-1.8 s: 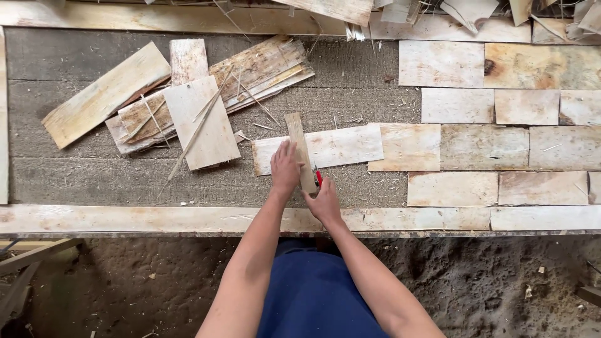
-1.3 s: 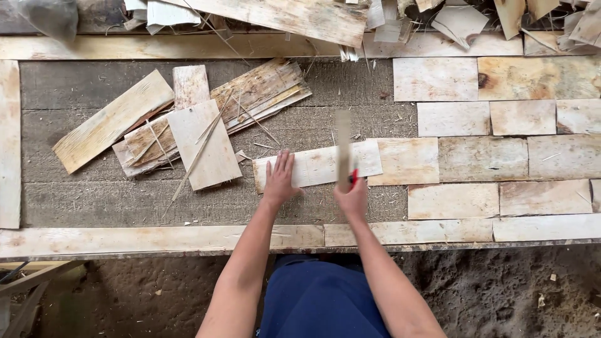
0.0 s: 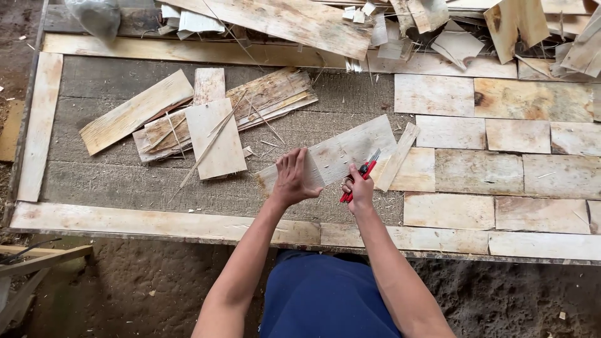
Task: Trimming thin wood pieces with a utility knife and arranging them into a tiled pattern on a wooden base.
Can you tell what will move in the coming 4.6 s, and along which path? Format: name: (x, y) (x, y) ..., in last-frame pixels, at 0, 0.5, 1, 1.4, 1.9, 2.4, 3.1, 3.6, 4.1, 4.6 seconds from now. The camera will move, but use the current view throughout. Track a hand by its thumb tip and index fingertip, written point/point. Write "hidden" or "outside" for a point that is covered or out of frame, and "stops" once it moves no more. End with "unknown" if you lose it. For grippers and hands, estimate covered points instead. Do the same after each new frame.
red utility knife: (364, 172) (355, 177) (366, 172) (357, 173) (360, 167) (306, 163) (297, 157) (296, 157) (297, 157) (298, 163)
long pale veneer piece with brown streak: (336, 158) (337, 160) (346, 157) (333, 156) (322, 152) stops
left hand: (318, 192)/(306, 148) (333, 193)/(315, 147) (306, 170)/(306, 175) (298, 179)/(297, 185) (294, 193)/(291, 163) (291, 190)/(286, 158) stops
right hand: (351, 165)/(354, 172) (346, 170)/(345, 176) (353, 165)/(353, 165) (340, 168)/(345, 172) (345, 161)/(349, 164) (298, 171)/(306, 177) (293, 166)/(301, 168) (292, 166)/(301, 170) (292, 165)/(301, 169) (293, 172)/(302, 176)

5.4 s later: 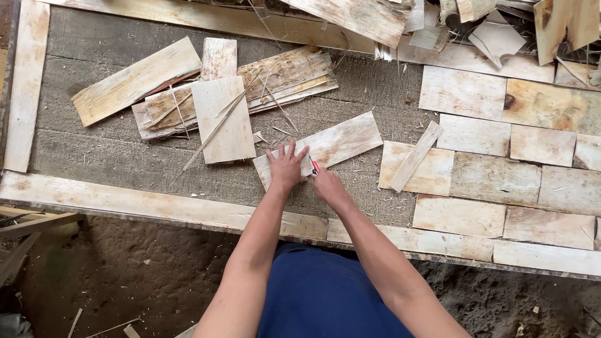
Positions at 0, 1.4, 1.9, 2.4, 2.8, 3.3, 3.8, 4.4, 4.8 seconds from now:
red utility knife: (315, 166) (329, 195) (354, 182) (370, 188) (410, 178) (408, 183) (359, 158) (389, 208) (422, 213)
narrow wood strip: (416, 157) (416, 157) (416, 157) (416, 157) (418, 151) (410, 150) (318, 86) stops
long pale veneer piece with brown streak: (332, 146) (332, 143) (347, 150) (363, 153) (349, 127) stops
short pale veneer piece: hidden hidden (303, 173) (280, 166) (294, 181) (293, 185) (281, 171) (346, 198) (379, 207)
left hand: (306, 182)/(307, 149) (306, 181)/(307, 148) (314, 192)/(318, 154) (297, 187)/(296, 149) (308, 203)/(308, 166) (306, 209)/(303, 169) (269, 170)/(274, 159) (322, 192)/(322, 180) (355, 206)/(352, 193)
right hand: (309, 179)/(317, 182) (325, 199)/(323, 205) (340, 175)/(344, 178) (354, 184)/(360, 185) (389, 177)/(407, 181) (396, 180)/(402, 185) (337, 155)/(343, 166) (372, 208)/(377, 204) (406, 217)/(409, 212)

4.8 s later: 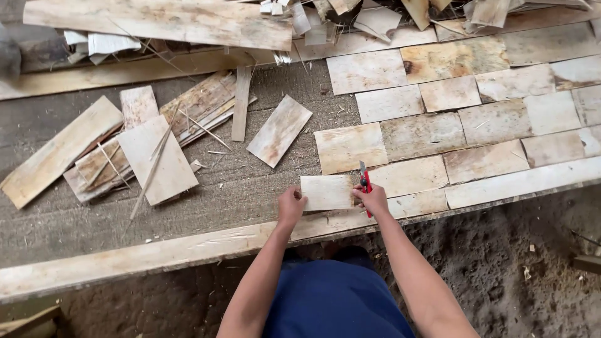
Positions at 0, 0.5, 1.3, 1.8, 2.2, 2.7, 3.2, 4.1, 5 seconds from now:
red utility knife: (365, 184) (374, 177) (378, 176) stops
short pale veneer piece: (328, 192) (336, 190) stops
left hand: (306, 199)/(301, 189) (315, 199)/(309, 189) (317, 199)/(311, 188) (317, 201)/(311, 189) (317, 201)/(312, 188) (318, 201)/(312, 188) (317, 200)/(310, 187) (319, 202)/(312, 189) (293, 189)/(289, 181)
right hand: (352, 192)/(355, 188) (364, 187)/(365, 183) (367, 187)/(368, 182) (368, 188)/(368, 183) (368, 189)/(368, 183) (367, 188)/(368, 183) (367, 187)/(368, 182) (366, 187)/(367, 181) (367, 182)/(369, 177)

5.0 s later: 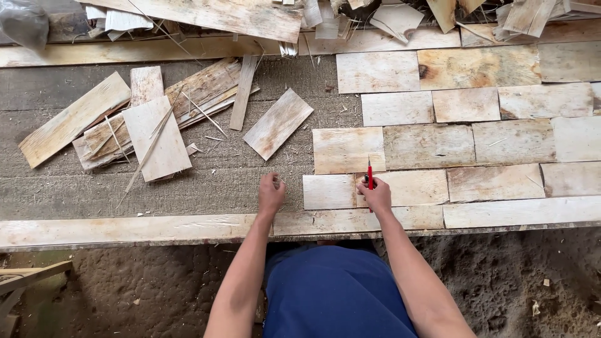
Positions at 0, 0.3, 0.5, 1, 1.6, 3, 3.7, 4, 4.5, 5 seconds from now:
red utility knife: (369, 178) (370, 172) (371, 166) (371, 149) (308, 114) (363, 93) (368, 99) stops
long pale veneer piece with brown streak: (278, 124) (278, 124) (276, 123) (274, 114) (230, 101) (294, 106) (322, 112) stops
left hand: (282, 184)/(279, 176) (270, 169)/(260, 155) (273, 161)/(261, 144) (261, 145)/(263, 136) (194, 121)/(189, 119) (252, 95)/(247, 94) (293, 115)/(286, 105) stops
right hand: (358, 188)/(361, 182) (359, 180)/(362, 176) (360, 173)/(364, 169) (360, 155)/(362, 152) (307, 123)/(306, 118) (349, 86)/(348, 94) (356, 109)/(360, 105) (360, 110)/(361, 106) stops

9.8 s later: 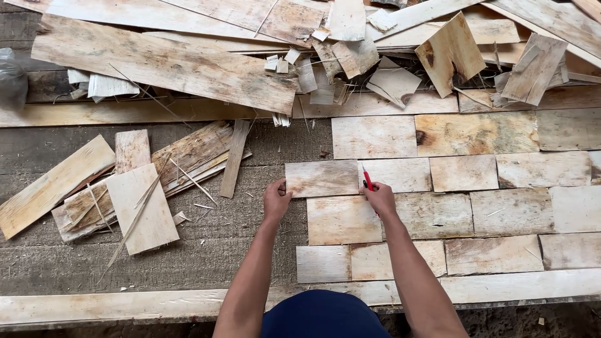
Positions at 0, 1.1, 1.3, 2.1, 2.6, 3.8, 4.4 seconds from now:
red utility knife: (367, 180) (367, 182) (369, 185) (313, 262) (277, 263) (253, 277) (242, 245)
wide pale veneer rectangle: (143, 208) (143, 208) (143, 208) (143, 208) (143, 208) (143, 208) (131, 204)
left hand: (292, 195)/(285, 181) (291, 195)/(282, 180) (284, 199)/(281, 189) (259, 281)/(258, 275) (244, 316)/(245, 309) (169, 248)/(159, 223) (161, 240)/(144, 215)
right hand: (361, 190)/(364, 187) (361, 191)/(365, 188) (362, 194)/(365, 190) (305, 265)/(305, 265) (274, 268)/(278, 275) (246, 276)/(244, 282) (241, 243)/(242, 243)

